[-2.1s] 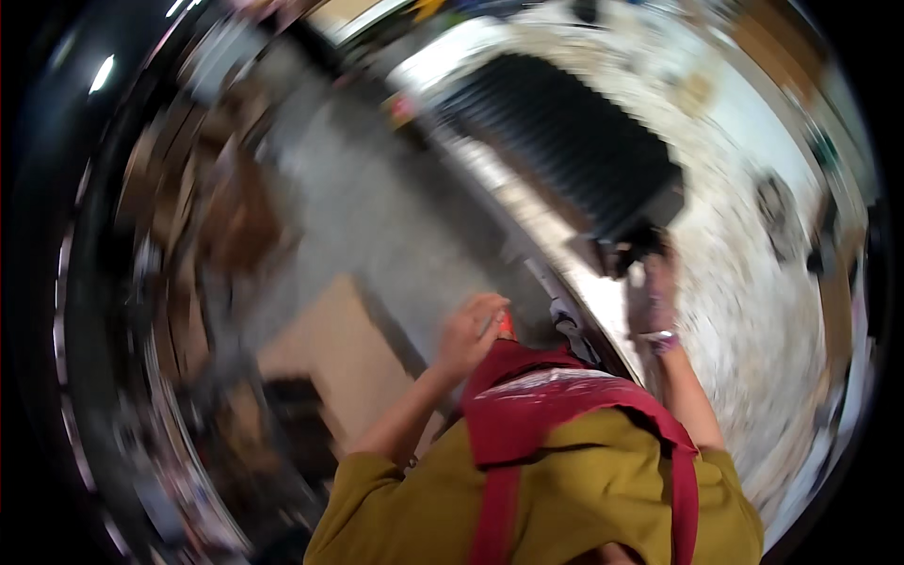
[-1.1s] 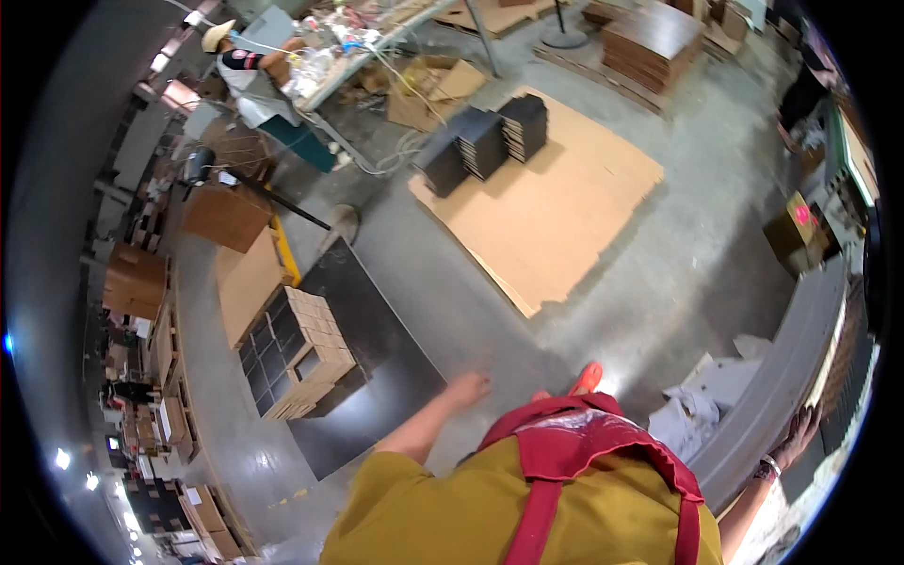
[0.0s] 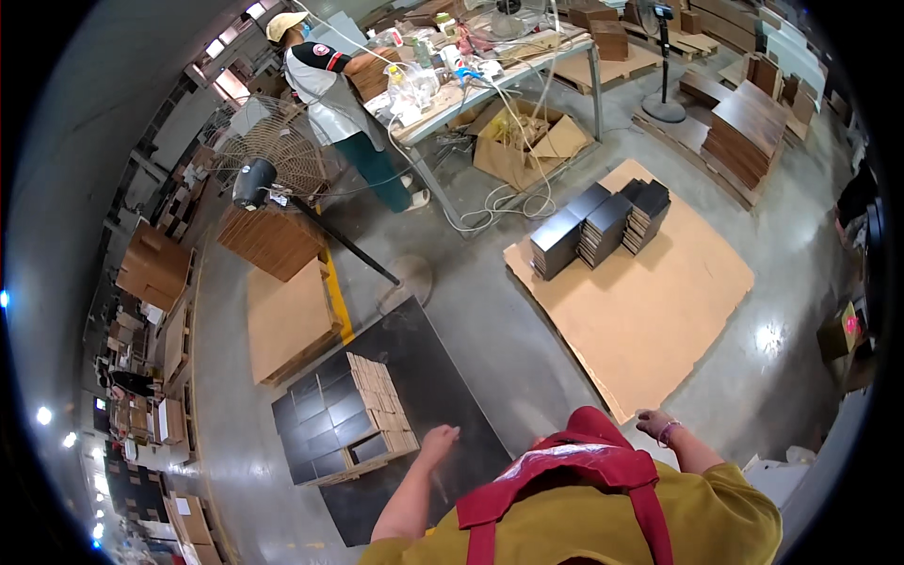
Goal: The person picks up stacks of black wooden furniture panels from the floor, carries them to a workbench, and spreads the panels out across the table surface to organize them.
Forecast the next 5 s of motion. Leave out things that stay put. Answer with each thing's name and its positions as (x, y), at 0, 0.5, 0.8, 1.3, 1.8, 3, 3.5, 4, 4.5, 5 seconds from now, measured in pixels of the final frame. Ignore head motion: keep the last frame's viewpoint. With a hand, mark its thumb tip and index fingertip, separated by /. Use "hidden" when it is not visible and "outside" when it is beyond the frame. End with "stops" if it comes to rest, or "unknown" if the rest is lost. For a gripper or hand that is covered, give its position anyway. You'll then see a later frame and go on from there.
stack of black wooden panels: (564, 232) (564, 232) (564, 232) (564, 232) (555, 238) (569, 295) (568, 298) (569, 302) (589, 280) (591, 291)
left hand: (458, 431)/(455, 437) (451, 340)/(449, 343) (457, 289)/(452, 294) (535, 200)/(529, 212) (544, 235)/(538, 243) (564, 292)/(551, 301) (562, 289)/(548, 297) (567, 293)/(552, 299) (555, 284)/(554, 284) (569, 289)/(565, 290)
right hand: (638, 426)/(640, 420) (609, 352)/(605, 350) (600, 320)/(598, 328) (546, 285)/(552, 294) (549, 240)/(565, 256) (567, 300)/(555, 303) (570, 305)/(562, 304) (577, 304)/(561, 303) (571, 284)/(595, 289) (579, 307)/(602, 295)

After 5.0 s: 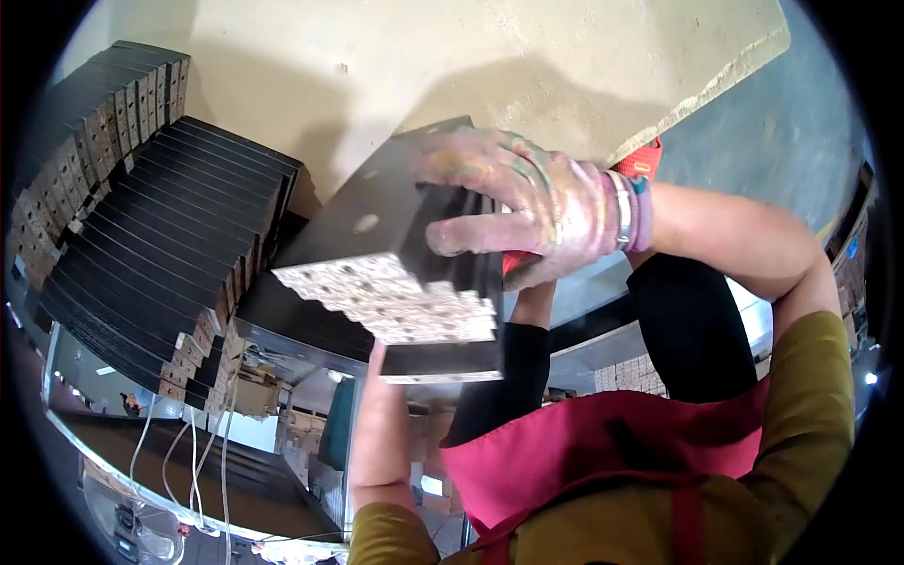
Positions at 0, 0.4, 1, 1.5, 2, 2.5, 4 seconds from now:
stack of black wooden panels: (405, 254) (400, 237) (394, 241) (487, 416) (509, 273) (556, 436) hidden
left hand: (412, 255)/(410, 233) (442, 250)/(438, 233) (451, 261)/(449, 246) (530, 440)/(518, 422) (500, 259)/(510, 266) (552, 429)/(547, 386) unknown
right hand: (501, 276)/(416, 239) (424, 181)/(389, 157) (400, 163)/(385, 139) (540, 340)/(526, 303) (556, 208)/(517, 238) (617, 360)/(589, 334) unknown

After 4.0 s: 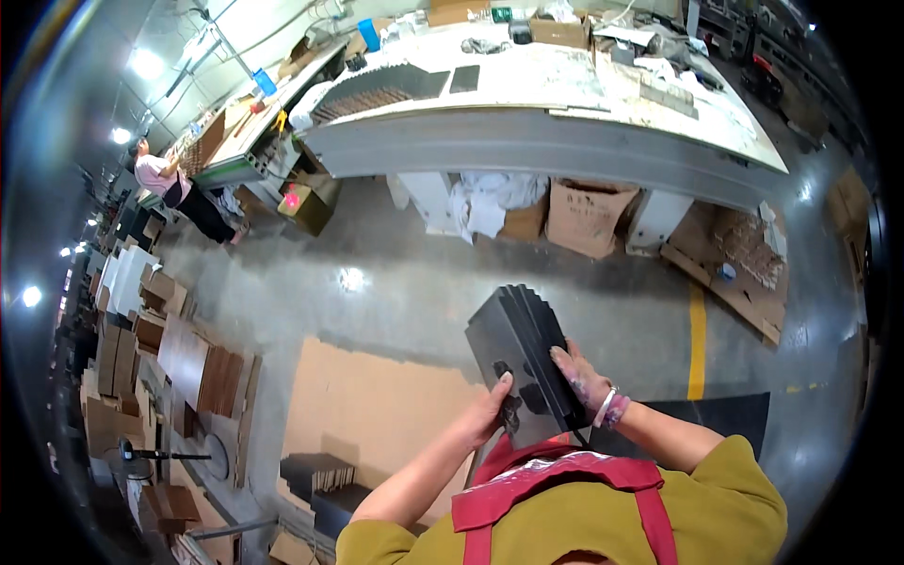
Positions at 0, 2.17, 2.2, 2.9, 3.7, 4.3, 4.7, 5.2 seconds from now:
stack of black wooden panels: (525, 362) (485, 74) (483, 74) (493, 69) stops
black wooden panel with holes: (465, 79) (465, 79) (465, 79) (432, 78) (413, 86) (424, 87) stops
left hand: (506, 372)/(521, 378) (466, 76)/(472, 86) (465, 79)/(468, 88) (437, 109)/(423, 99) (440, 97)/(429, 97) (431, 98)/(412, 86) (431, 98)/(407, 86) (420, 96)/(404, 87)
right hand: (552, 348)/(549, 341) (496, 76)/(500, 63) (495, 75)/(497, 61) (479, 73)/(474, 70) stops

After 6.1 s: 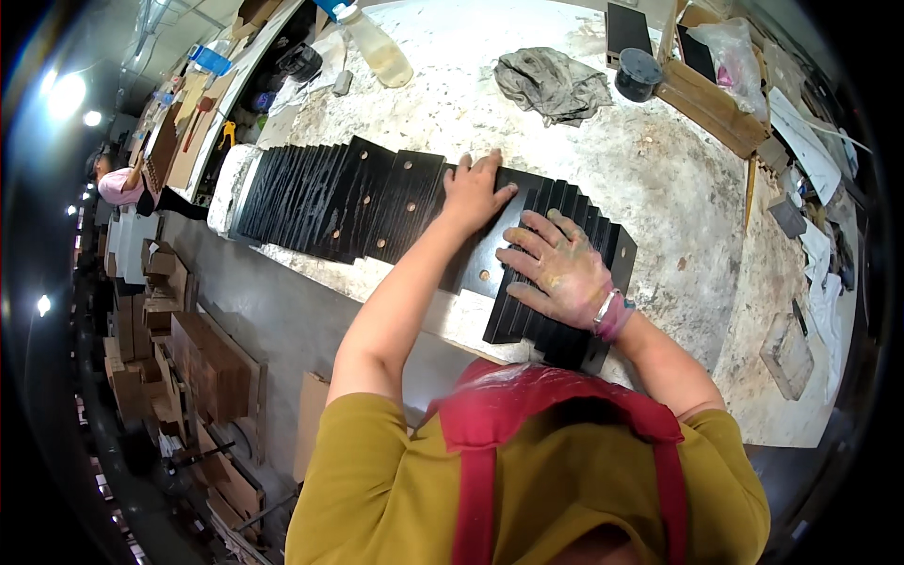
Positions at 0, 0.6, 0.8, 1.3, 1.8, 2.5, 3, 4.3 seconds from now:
stack of black wooden panels: (558, 268) (568, 266) (563, 262) (575, 274) (577, 276) (558, 271) (510, 245) (508, 242)
black wooden panel with holes: (452, 229) (454, 223) (451, 225) (452, 231) (452, 243) (452, 243) (435, 235) (437, 246)
left hand: (511, 190)/(498, 155) (507, 204)/(500, 170) (500, 210)/(496, 174) (497, 208)/(497, 179) (452, 235)/(446, 220) (459, 314)/(449, 287) (452, 263)/(438, 231) (402, 283)/(398, 272)
right hand: (518, 289)/(511, 255) (523, 282)/(516, 249) (611, 256)/(625, 215) (638, 300)/(658, 266) (636, 306)/(656, 272) (620, 294)/(635, 256) (555, 296)/(574, 256) (454, 250)/(447, 219)

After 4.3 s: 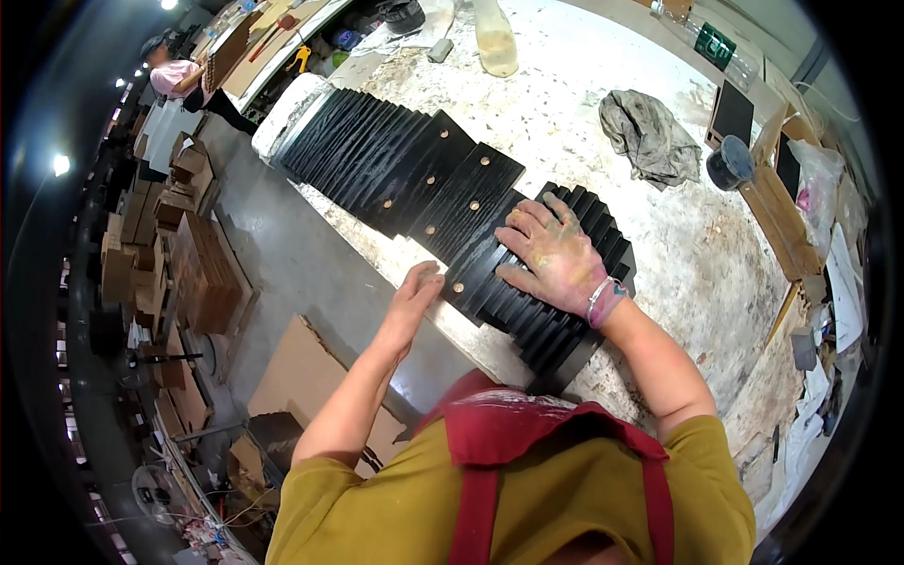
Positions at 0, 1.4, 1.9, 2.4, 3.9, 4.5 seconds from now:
stack of black wooden panels: (561, 282) (527, 252) (526, 247) (512, 242) (495, 217) (475, 262)
left hand: (438, 282)/(435, 266) (458, 204)/(469, 172) (472, 208)/(485, 172) (467, 173)/(473, 156) (438, 345)/(441, 320) (421, 496)/(416, 488)
right hand: (506, 271)/(509, 236) (472, 255)/(463, 216) (471, 256)/(464, 218) (462, 238)/(456, 200) (569, 195)/(587, 178) (496, 373)/(492, 347)

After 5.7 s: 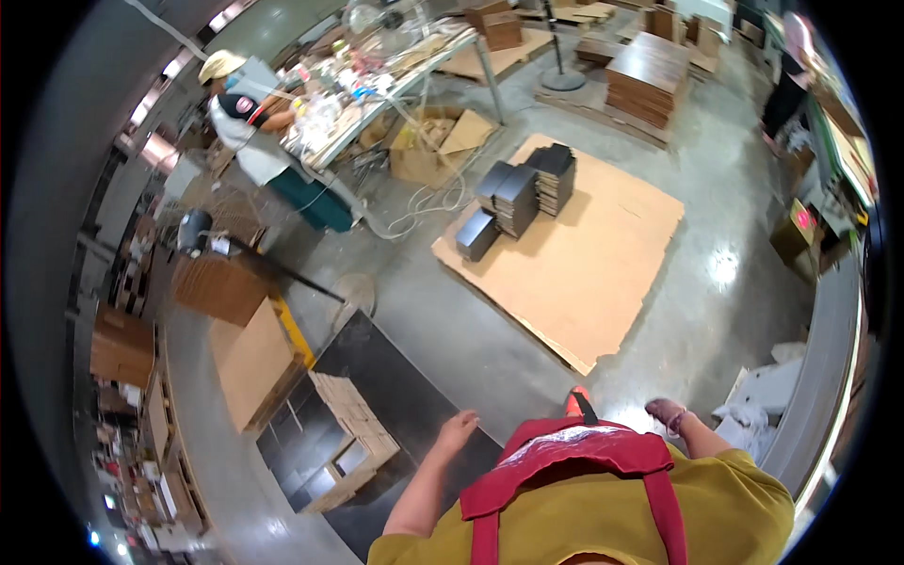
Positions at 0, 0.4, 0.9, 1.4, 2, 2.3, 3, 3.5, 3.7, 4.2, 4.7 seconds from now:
small stack of black wooden panels: (477, 234) (477, 234) (477, 234) (477, 234) (477, 234) (477, 234) (470, 249) (480, 251) (481, 244) (482, 241) (481, 256)
left hand: (479, 419)/(474, 413) (421, 427)/(419, 433) (393, 315)/(388, 306) (385, 274)/(384, 270) (455, 205)/(454, 215) (467, 222)/(471, 238) (466, 253)/(468, 263) (467, 239)/(473, 252) (469, 242)/(470, 251) (472, 236)/(472, 247) (474, 257)/(471, 268)
right hand: (650, 412)/(651, 415) (594, 327)/(600, 333) (527, 294)/(532, 300) (513, 290)/(516, 286) (472, 278)/(476, 287) (486, 253)/(492, 253) (485, 255)/(491, 260) (491, 259)/(498, 268) (472, 254)/(491, 265) (465, 252)/(490, 258) (468, 262)/(486, 279)

